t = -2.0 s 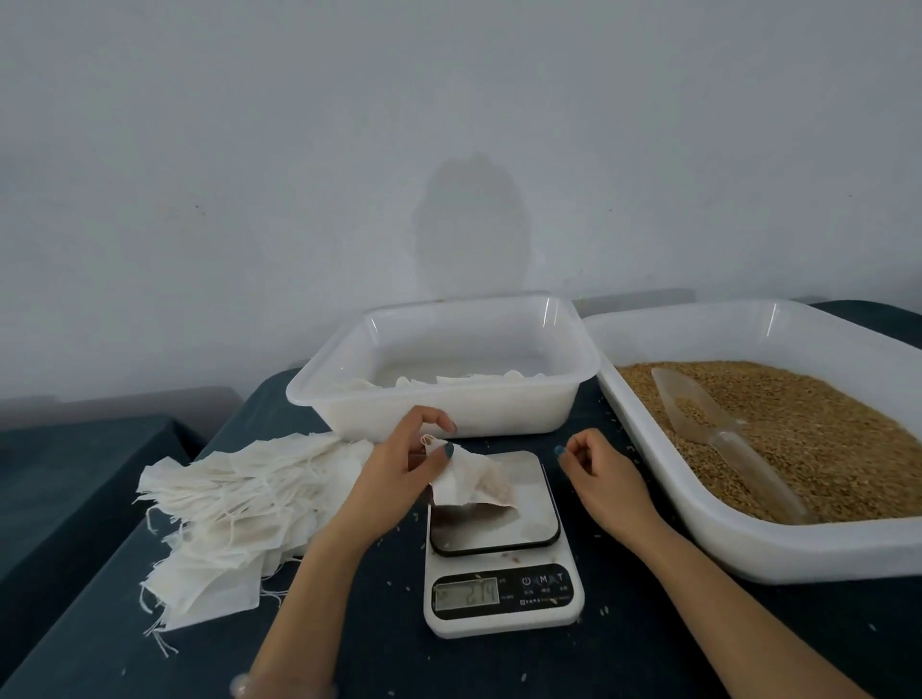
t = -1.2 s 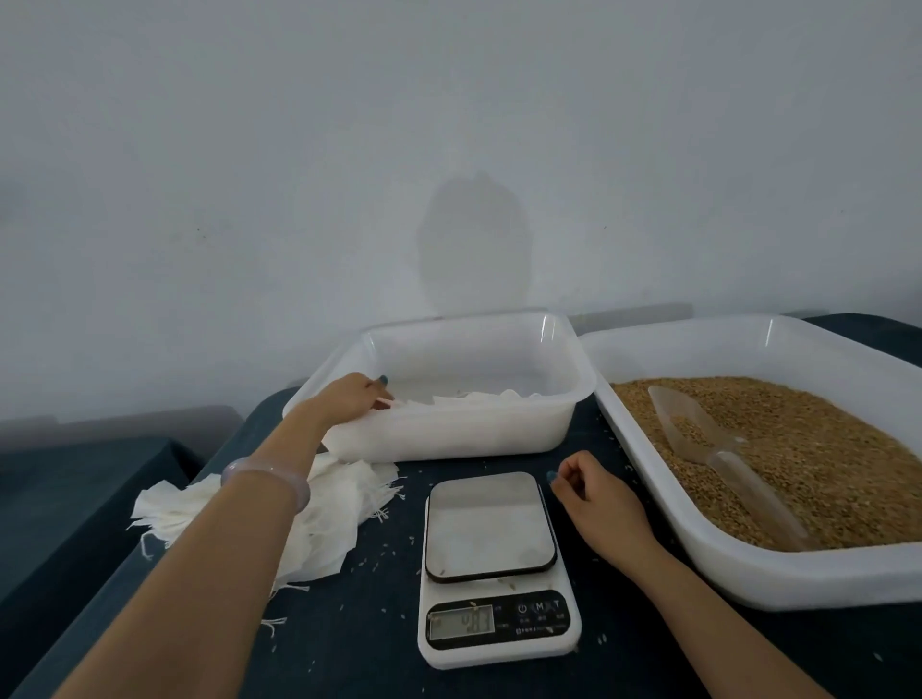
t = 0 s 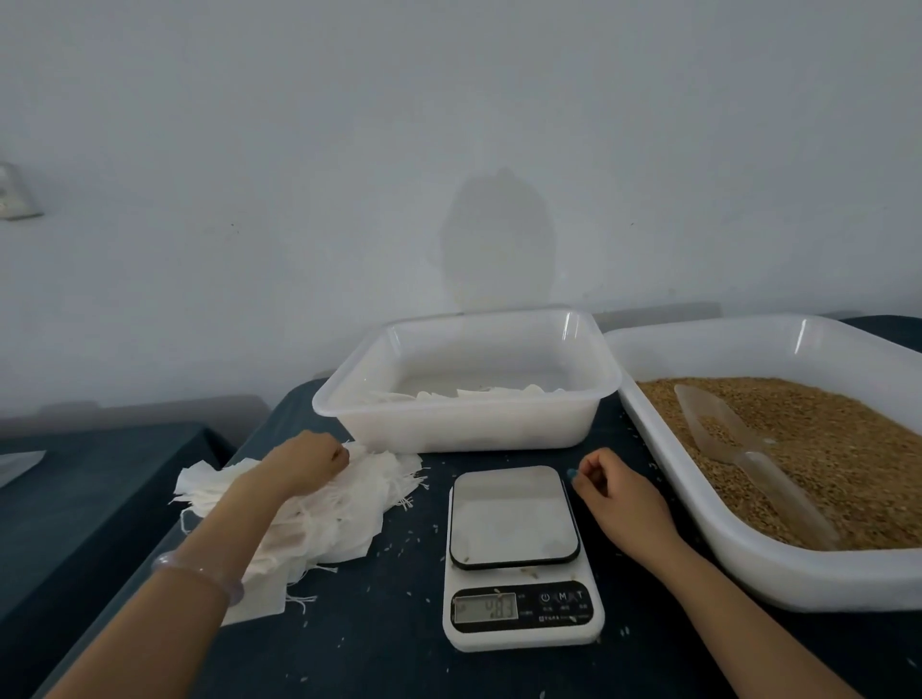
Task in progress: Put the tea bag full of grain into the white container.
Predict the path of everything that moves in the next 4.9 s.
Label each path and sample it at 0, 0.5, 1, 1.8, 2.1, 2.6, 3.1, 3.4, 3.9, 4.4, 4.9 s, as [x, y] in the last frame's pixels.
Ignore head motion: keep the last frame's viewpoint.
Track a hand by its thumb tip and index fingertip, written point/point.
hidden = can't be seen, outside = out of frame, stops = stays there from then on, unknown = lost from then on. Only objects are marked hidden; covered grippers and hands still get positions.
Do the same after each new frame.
white drawstring tea bag: hidden [354, 446] [397, 417] [537, 444] [526, 428] [532, 441] [529, 453] [517, 469] [519, 474] [507, 480] [495, 460]
left hand: [332, 450]/[318, 463] [344, 434]/[336, 442] [361, 396]/[362, 401] [500, 446]/[507, 453] [508, 442]/[501, 455] [530, 459]/[503, 469] [524, 448]/[513, 443] [532, 480]/[530, 431] [543, 505]/[533, 438] [511, 499]/[508, 474] [516, 473]/[491, 462]
right hand: [569, 471]/[577, 477] [569, 470]/[577, 475] [571, 466]/[579, 472] [564, 447]/[569, 434] [544, 457]/[554, 453] [546, 462]/[544, 445] [546, 451]/[541, 447] [538, 467]/[529, 457] [524, 486]/[526, 483] [511, 497]/[528, 484] [557, 397]/[549, 373]

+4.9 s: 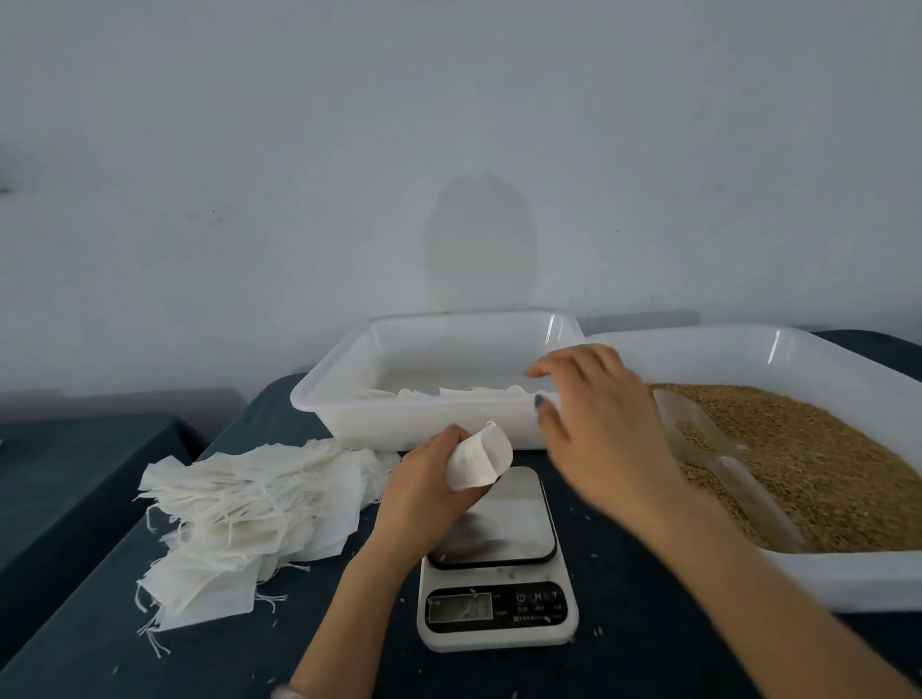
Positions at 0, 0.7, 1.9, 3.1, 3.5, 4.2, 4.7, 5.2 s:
white drawstring tea bag: [475, 460] [458, 448] [456, 447] [455, 446] [467, 459] [472, 456] [468, 456] [457, 448]
clear plastic scoop: [715, 455] [724, 459] [707, 399] [571, 399] [557, 394] [543, 378] [546, 371] [556, 397]
left hand: [496, 473]/[471, 461] [477, 458]/[458, 454] [475, 457]/[457, 454] [478, 456]/[459, 442] [496, 469]/[475, 446] [501, 465]/[483, 437] [499, 457]/[485, 439] [486, 443]/[481, 444]
right hand: [540, 397]/[532, 373] [712, 475]/[742, 455] [700, 415]/[726, 430] [592, 396]/[572, 388] [574, 373]/[544, 363] [557, 356]/[530, 345] [563, 351]/[534, 337] [582, 389]/[563, 380]

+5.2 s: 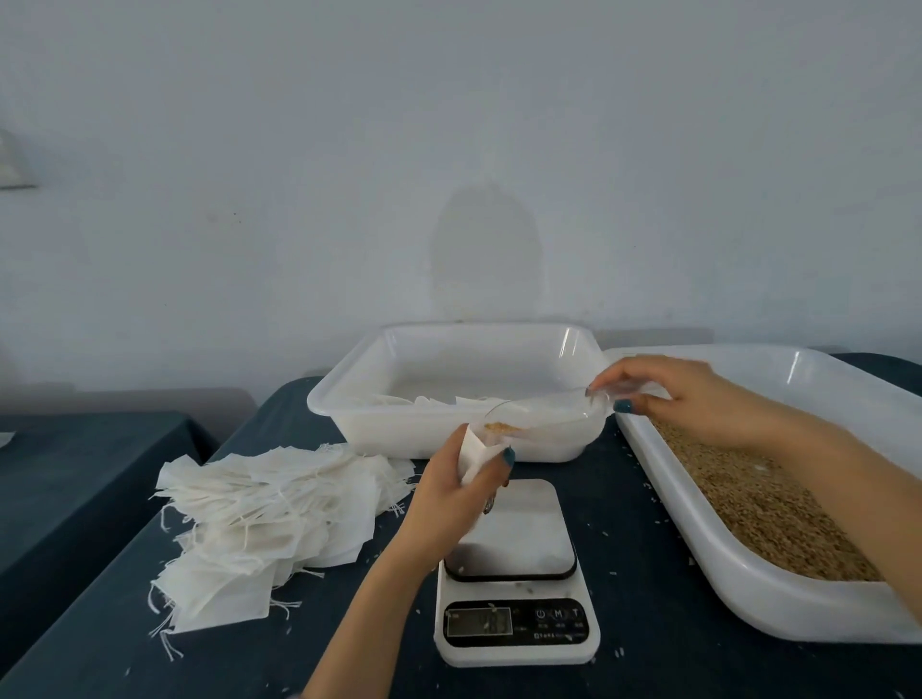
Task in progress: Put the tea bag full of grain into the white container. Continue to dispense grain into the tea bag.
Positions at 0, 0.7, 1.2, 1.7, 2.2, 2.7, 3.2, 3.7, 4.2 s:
white drawstring tea bag: [478, 458] [478, 469] [491, 511] [487, 512] [487, 512] [496, 515] [448, 432] [417, 375] [418, 389]
clear plastic scoop: [582, 411] [729, 448] [743, 475] stops
left hand: [509, 455]/[504, 455] [496, 430]/[515, 442] [482, 467]/[489, 468] [439, 438]/[443, 454] [432, 440]/[432, 456] [484, 465]/[476, 492] [430, 401]/[441, 404] [406, 366]/[421, 370] [355, 375]/[375, 389]
right hand: [606, 404]/[587, 394] [739, 445]/[769, 459] [534, 436]/[537, 438] [570, 462]/[573, 483] [567, 465]/[574, 497] [566, 468]/[572, 497] stops

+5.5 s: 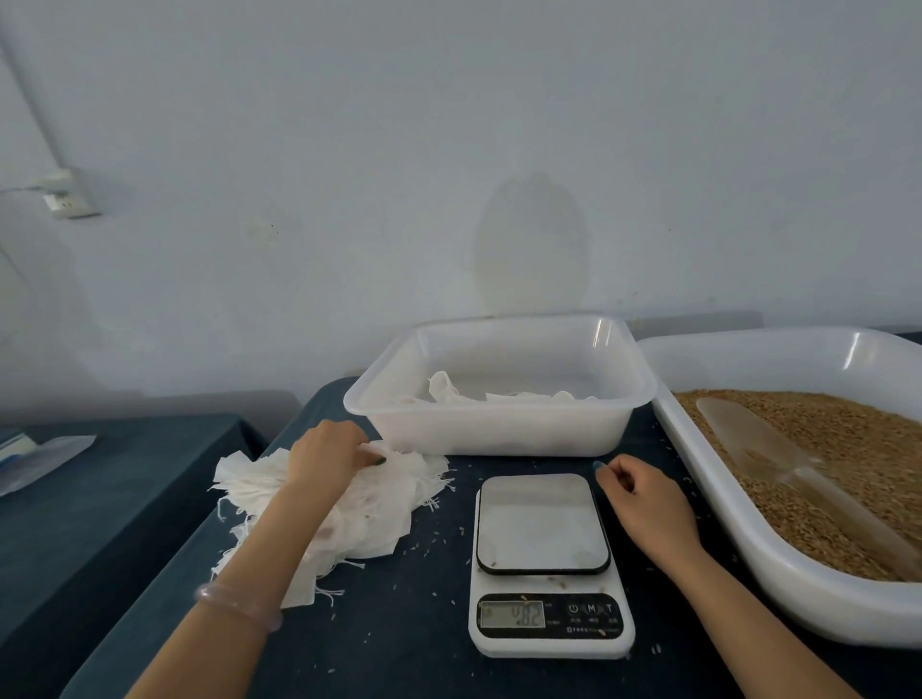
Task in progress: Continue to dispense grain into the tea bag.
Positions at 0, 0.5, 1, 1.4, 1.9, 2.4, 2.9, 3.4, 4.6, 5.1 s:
white drawstring tea bag: [382, 461] [416, 417] [533, 478] [537, 464] [530, 460] [526, 475] [512, 473] stops
clear plastic scoop: [789, 467] [789, 467] [789, 467] [789, 467] [789, 467] [789, 467] [789, 467] [789, 467] [802, 439] [776, 421]
left hand: [377, 453]/[355, 462] [406, 384]/[393, 410] [538, 435]/[496, 463] [512, 461]/[502, 471] [551, 469]/[528, 427] [538, 493]/[532, 454] [531, 485]/[514, 459] [526, 478]/[502, 456] stops
right hand: [596, 465]/[605, 493] [598, 459]/[607, 487] [571, 455]/[564, 436] [548, 468]/[551, 449] [557, 463]/[560, 458] [529, 490]/[543, 478] [534, 488]/[535, 468] [546, 446]/[544, 394] [833, 462]/[833, 445] [754, 438]/[785, 455]

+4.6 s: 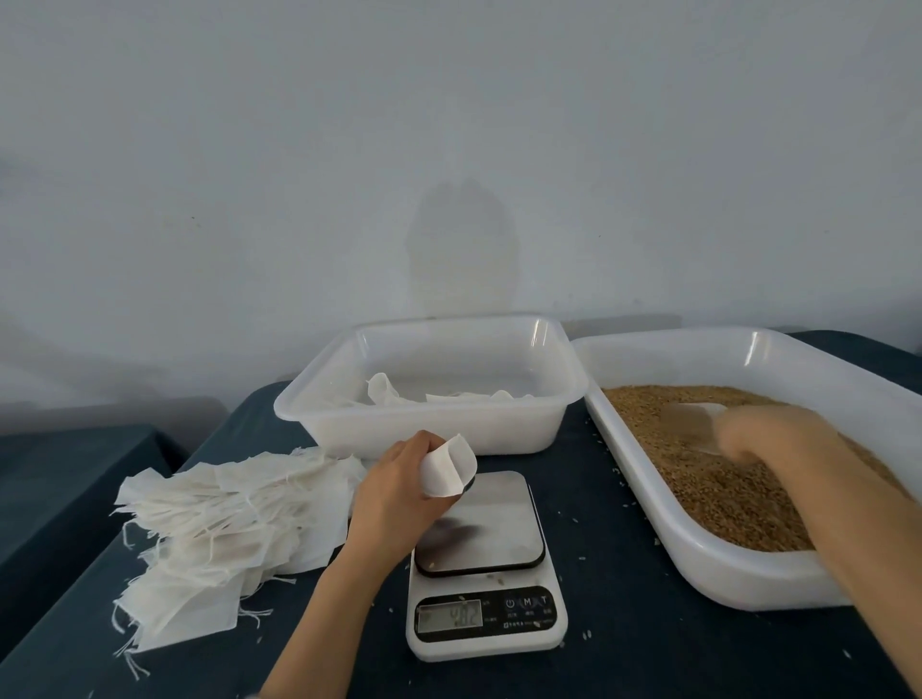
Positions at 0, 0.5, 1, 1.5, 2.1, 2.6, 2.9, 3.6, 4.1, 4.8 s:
white drawstring tea bag: [447, 468] [447, 468] [440, 455] [437, 454] [450, 461] [447, 459] [443, 456] [424, 458] [432, 490] [468, 508]
clear plastic scoop: [712, 428] [690, 412] [673, 373] [571, 390] [546, 409] [516, 382] [514, 372] [610, 359] [691, 451] [702, 456]
left hand: [466, 480]/[440, 460] [470, 479]/[442, 461] [471, 462]/[451, 450] [460, 462]/[437, 457] [474, 471]/[451, 451] [483, 466]/[460, 442] [480, 462]/[463, 443] [433, 424]/[455, 442] [434, 435]/[435, 446] [443, 452]/[451, 446]
right hand: [737, 448]/[737, 432] [672, 429]/[698, 443] [680, 387]/[685, 414] [596, 389]/[576, 385] [567, 395]/[542, 381] [533, 358]/[513, 348] [535, 355]/[516, 345] [631, 363]/[619, 355] [685, 431]/[723, 439] [534, 451]/[527, 456]

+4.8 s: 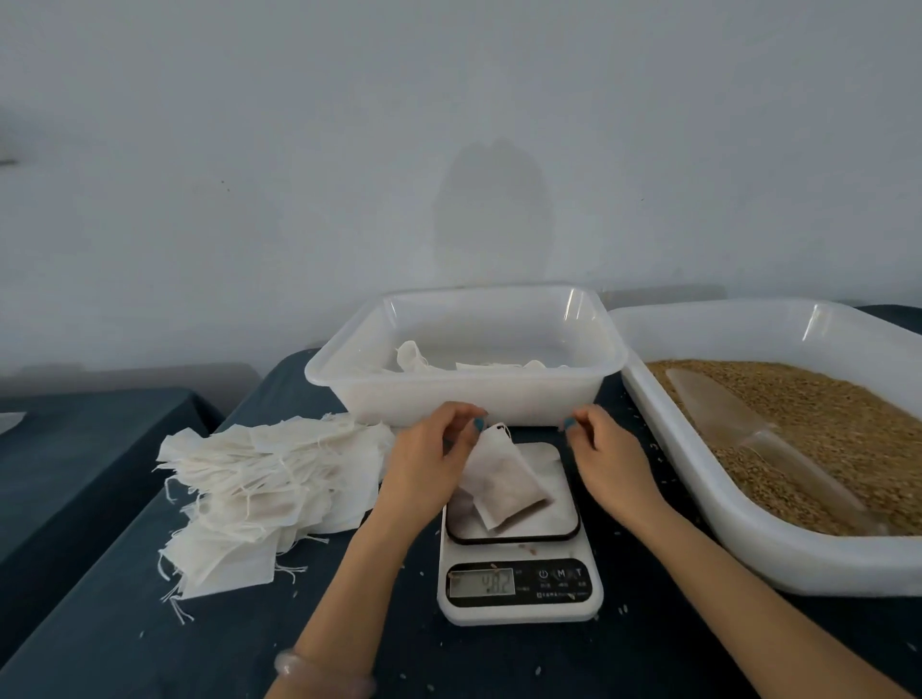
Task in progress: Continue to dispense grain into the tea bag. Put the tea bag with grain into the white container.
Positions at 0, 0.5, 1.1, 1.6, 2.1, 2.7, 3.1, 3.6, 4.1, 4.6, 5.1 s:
white drawstring tea bag: [500, 478] [499, 481] [503, 483] [502, 488] [443, 314] hidden hidden hidden hidden hidden hidden
white drawstring tea bag: hidden hidden hidden hidden hidden hidden hidden [354, 436] [331, 417] [400, 417] [492, 448]
left hand: [475, 422]/[483, 416] [448, 414]/[456, 418] [480, 436]/[475, 439] [493, 434]/[490, 439] [441, 280]/[444, 267] [414, 332]/[418, 332] [313, 412]/[304, 418] [340, 429]/[339, 438] [313, 385]/[311, 418] [420, 403]/[393, 408] [521, 449]/[495, 432]
right hand: [569, 423]/[561, 428] [587, 429]/[579, 442] [586, 432]/[575, 444] [583, 434]/[572, 445] [579, 433]/[571, 446] [577, 436]/[568, 447] [576, 437]/[566, 449] [576, 438]/[567, 448] [576, 436]/[565, 445] [568, 433]/[560, 433] [521, 460]/[524, 444]

